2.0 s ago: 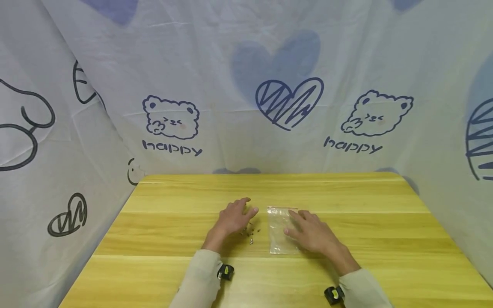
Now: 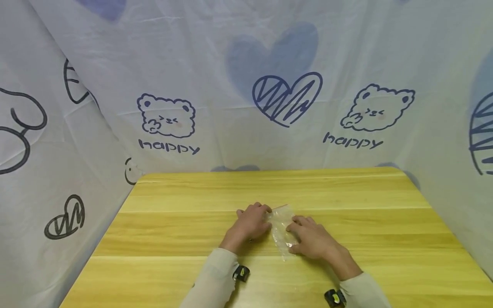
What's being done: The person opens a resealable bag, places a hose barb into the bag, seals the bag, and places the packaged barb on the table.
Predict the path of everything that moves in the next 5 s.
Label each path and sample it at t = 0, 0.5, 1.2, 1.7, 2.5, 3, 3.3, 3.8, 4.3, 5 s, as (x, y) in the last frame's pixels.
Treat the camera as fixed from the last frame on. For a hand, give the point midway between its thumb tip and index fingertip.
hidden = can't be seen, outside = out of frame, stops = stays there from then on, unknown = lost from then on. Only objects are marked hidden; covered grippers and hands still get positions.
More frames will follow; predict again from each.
left hand: (267, 214) (267, 212) (267, 208) (268, 214) (267, 217) (268, 208) (272, 209) (277, 212) stops
right hand: (284, 234) (288, 233) (288, 233) (286, 230) (289, 225) (280, 218) (277, 216) (278, 217) stops

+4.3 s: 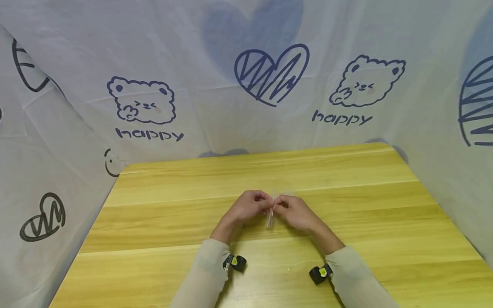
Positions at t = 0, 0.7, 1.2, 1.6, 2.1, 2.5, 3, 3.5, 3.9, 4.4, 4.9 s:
left hand: (270, 199) (268, 200) (262, 199) (266, 202) (259, 201) (260, 200) (266, 205) stops

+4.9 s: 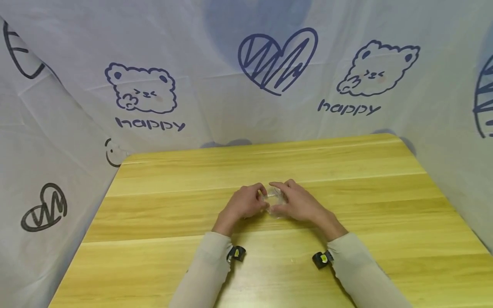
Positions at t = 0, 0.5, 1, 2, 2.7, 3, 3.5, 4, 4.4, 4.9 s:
left hand: (265, 198) (265, 199) (265, 198) (266, 195) (265, 196) (266, 195) (252, 186) (238, 193) (236, 200) (236, 200)

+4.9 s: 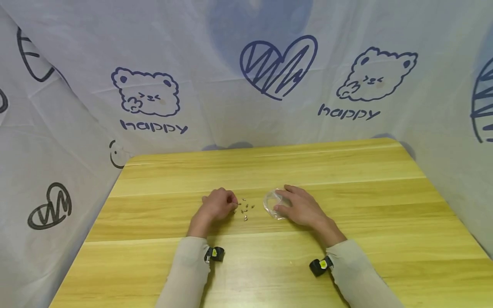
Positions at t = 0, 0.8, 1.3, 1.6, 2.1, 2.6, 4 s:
small metal hose barb: (235, 204) (248, 196) (258, 196) (266, 198) (272, 201) stops
left hand: (236, 202) (247, 193) (256, 193) (264, 195) (269, 197) (260, 190) (243, 198)

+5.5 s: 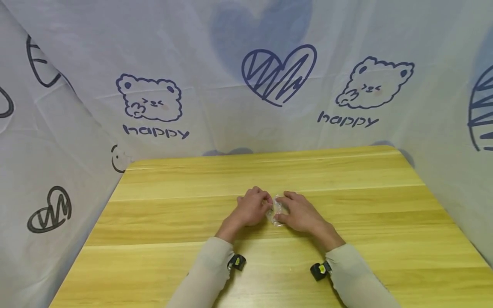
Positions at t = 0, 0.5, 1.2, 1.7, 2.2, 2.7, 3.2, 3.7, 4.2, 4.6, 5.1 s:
small metal hose barb: hidden hidden hidden (235, 217) (234, 217) (239, 212) (256, 205) (271, 206) (271, 208) stops
left hand: (269, 203) (269, 201) (244, 202) (237, 212) (235, 216) (238, 208) (255, 201) (268, 202) (268, 203) (262, 197) (245, 196)

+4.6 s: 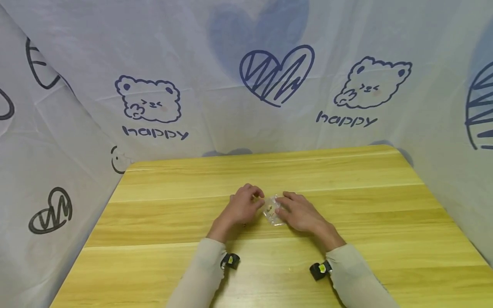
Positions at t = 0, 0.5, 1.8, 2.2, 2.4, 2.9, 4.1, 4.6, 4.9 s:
small metal hose barb: hidden hidden (240, 210) (246, 203) (247, 200) (257, 197) (270, 204) (272, 208) (272, 208)
left hand: (261, 197) (244, 196) (239, 206) (245, 197) (246, 195) (256, 193) (267, 200) (257, 197) (249, 203)

